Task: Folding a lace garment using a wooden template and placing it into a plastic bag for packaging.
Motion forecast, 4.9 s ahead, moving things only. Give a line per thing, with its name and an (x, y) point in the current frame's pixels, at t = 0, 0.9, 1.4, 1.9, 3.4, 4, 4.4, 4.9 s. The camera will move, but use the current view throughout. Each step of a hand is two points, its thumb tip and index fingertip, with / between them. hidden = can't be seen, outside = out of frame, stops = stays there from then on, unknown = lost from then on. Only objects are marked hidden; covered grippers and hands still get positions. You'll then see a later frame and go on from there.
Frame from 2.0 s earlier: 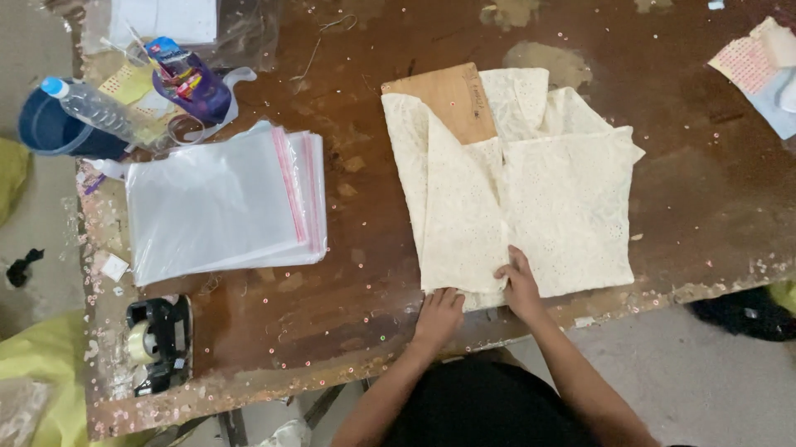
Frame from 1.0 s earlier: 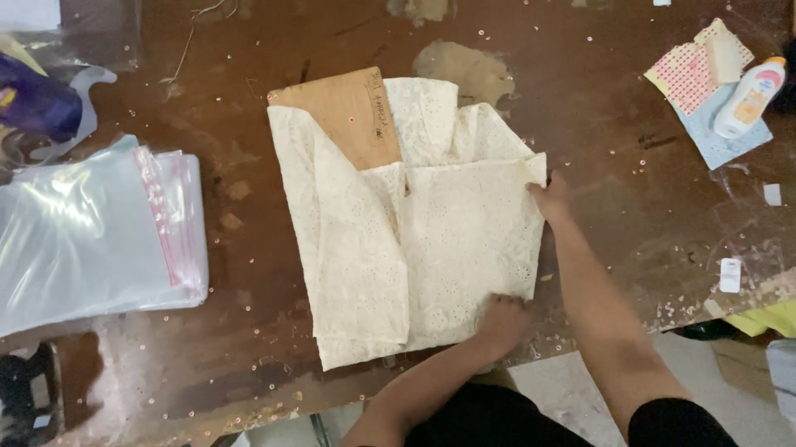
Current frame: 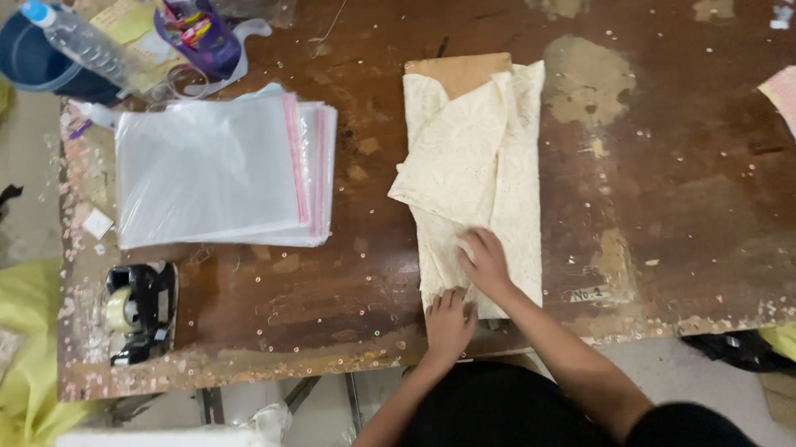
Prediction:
cream lace garment: (474, 192) (470, 200) (458, 192) (455, 194) (462, 174) (453, 173) (465, 165) (462, 172)
left hand: (474, 305)/(467, 294) (465, 241)/(460, 214) (301, 181)/(299, 176) (318, 209)/(310, 206) (282, 107)/(267, 98) (307, 113)/(284, 109) (560, 136)/(545, 105) (512, 136)/(500, 107)
right hand: (459, 248)/(458, 237) (474, 299)/(471, 274) (467, 296)/(466, 271) (468, 293)/(468, 271) (488, 198)/(489, 179) (446, 182)/(452, 155) (454, 178)/(455, 165) (449, 193)/(456, 169)

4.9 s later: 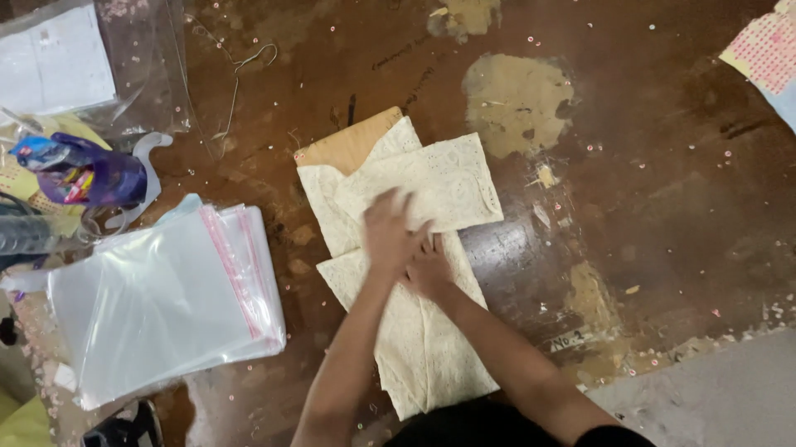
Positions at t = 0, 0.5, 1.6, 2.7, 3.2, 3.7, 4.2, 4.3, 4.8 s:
cream lace garment: (400, 255) (410, 272) (407, 278) (407, 283) (404, 263) (408, 266) (384, 214) (379, 205) (370, 197)
wooden folding template: (351, 140) (351, 140) (351, 140) (351, 140) (351, 140) (351, 140) (351, 140) (351, 140) (323, 142)
left hand: (435, 219)/(414, 191) (374, 249)/(379, 243) (418, 296)/(414, 271) (362, 374)/(382, 352) (373, 341)/(383, 325) (378, 344)/(402, 338) (344, 257)/(347, 251) (338, 243)/(334, 241) (320, 229)/(310, 231)
right hand: (395, 274)/(398, 242) (450, 248)/(459, 223) (461, 373)/(458, 355) (500, 328)/(483, 308) (473, 281)/(463, 273) (494, 302)/(469, 289) (435, 200)/(443, 198) (436, 192)/(443, 196) (413, 178)/(424, 181)

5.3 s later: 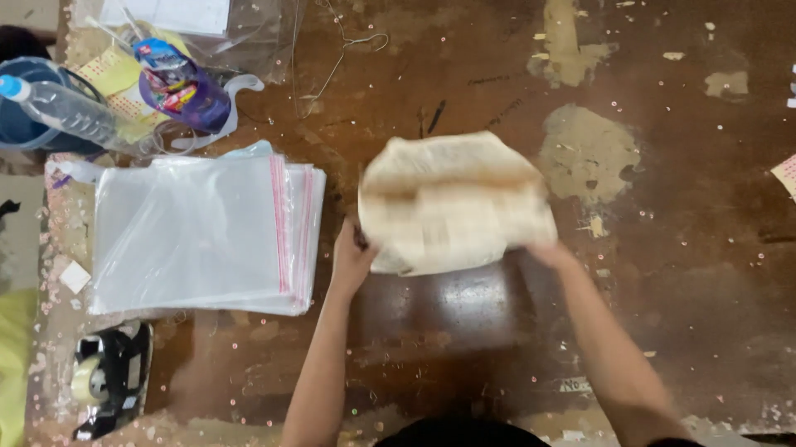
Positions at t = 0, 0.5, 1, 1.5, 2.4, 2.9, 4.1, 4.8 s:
cream lace garment: (453, 209) (457, 290) (460, 295) (464, 285) (468, 289) (457, 286) (460, 318) (467, 331)
wooden folding template: (448, 187) (470, 364) (477, 367) (484, 361) (487, 369) (474, 362) (468, 360) (600, 423)
left hand: (373, 246)/(365, 234) (392, 323)/(383, 309) (407, 331)/(395, 317) (408, 303)/(398, 293) (537, 213)/(523, 206) (410, 353)/(405, 344) (412, 352)/(404, 332) outside
right hand: (494, 229)/(501, 219) (539, 257)/(529, 255) (519, 250)/(534, 222) (533, 244)/(532, 241) (523, 293)/(537, 271) (523, 315)/(529, 309) (501, 385)/(493, 380) outside

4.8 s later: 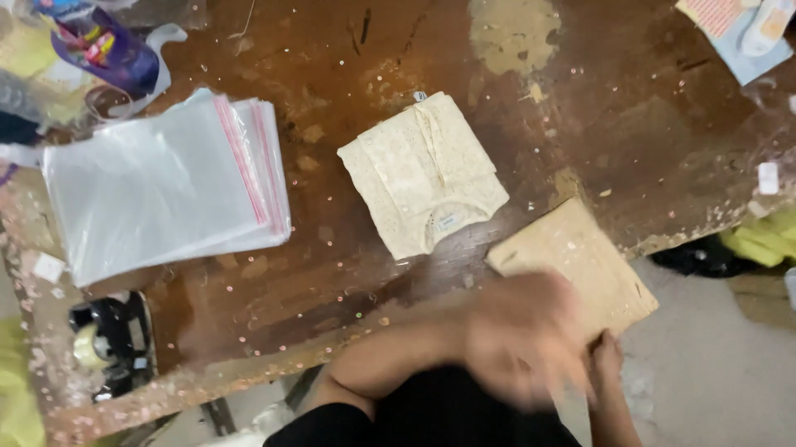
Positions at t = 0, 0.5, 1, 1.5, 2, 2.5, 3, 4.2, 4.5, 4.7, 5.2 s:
cream lace garment: (424, 175) (424, 175) (420, 185) (448, 202) (425, 215) (405, 216) (462, 229) (531, 249) (515, 247) (476, 228) (467, 223)
wooden folding template: (575, 273) (594, 178) stops
clear plastic bag: hidden hidden hidden hidden hidden (138, 198) (354, 209) (462, 157) (453, 189) (445, 183) (452, 190)
left hand: (567, 380)/(587, 404) (488, 241)/(484, 223) (403, 227)/(377, 234) (440, 242)/(423, 211) (345, 215)/(342, 210) (220, 217)/(226, 224) (424, 252)/(425, 235) (497, 216)/(514, 220) (493, 237)/(512, 234) (524, 271)/(538, 257) (443, 226)/(444, 226)
right hand: (607, 334)/(599, 334) (545, 220)/(549, 216) (450, 178)/(462, 170) (453, 223)/(443, 208) (427, 220)/(447, 197) (420, 223)/(436, 207) (465, 238)/(481, 221) (526, 279)/(519, 257) (499, 276)/(501, 253) (482, 268)/(490, 246) (465, 229)/(474, 214)

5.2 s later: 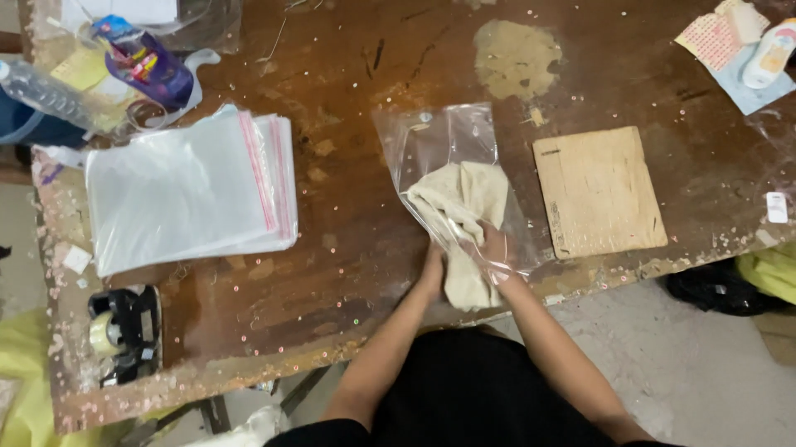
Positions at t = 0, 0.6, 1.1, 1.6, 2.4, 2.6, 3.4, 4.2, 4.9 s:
cream lace garment: (464, 226) (454, 200) (446, 204) (451, 215) (442, 186) (440, 197) (430, 183) stops
clear plastic bag: (454, 196) (451, 209) (453, 218) (461, 225) (453, 192) (449, 202) (442, 191) (425, 203) (425, 206)
left hand: (443, 230)/(445, 231) (514, 286)/(518, 272) (450, 257)/(428, 228) (427, 246)/(389, 233) (517, 225)/(503, 189) (488, 252)/(483, 223) (434, 270)/(399, 241) (387, 270)/(395, 268) (383, 267)/(387, 267)
right hand: (465, 234)/(476, 221) (432, 223)/(454, 202) (498, 227)/(490, 216) (443, 267)/(442, 247) (475, 234)/(446, 234) (485, 246)/(475, 256) (504, 226)/(501, 224) (400, 290)/(402, 285) (475, 356)/(474, 353)

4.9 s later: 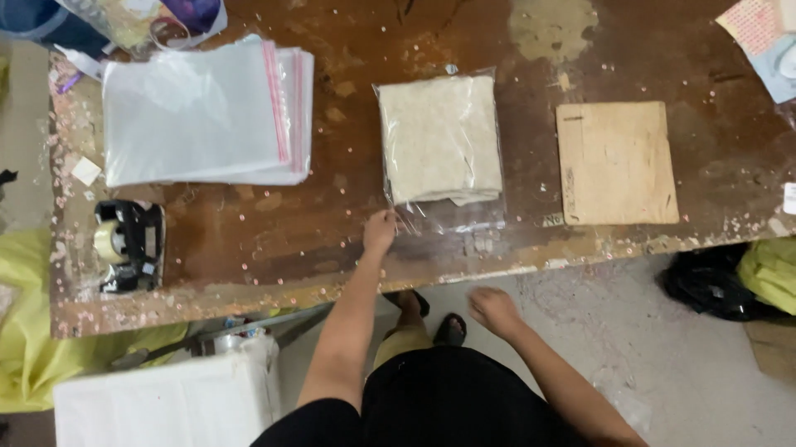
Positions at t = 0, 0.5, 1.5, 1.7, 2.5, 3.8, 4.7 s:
cream lace garment: (440, 140) (440, 140) (436, 150) (434, 143) outside hidden hidden
clear plastic bag: (442, 154) (450, 164) (432, 136) (428, 124) outside hidden hidden
left hand: (391, 212)/(395, 215) (387, 238)/(392, 220) (395, 179)/(383, 183) (417, 160)/(415, 159) (492, 141)/(496, 127) outside outside
right hand: (473, 308)/(473, 305) (542, 277)/(541, 275) (474, 194)/(478, 176) (446, 196)/(469, 163) (462, 56)/(457, 52) outside outside

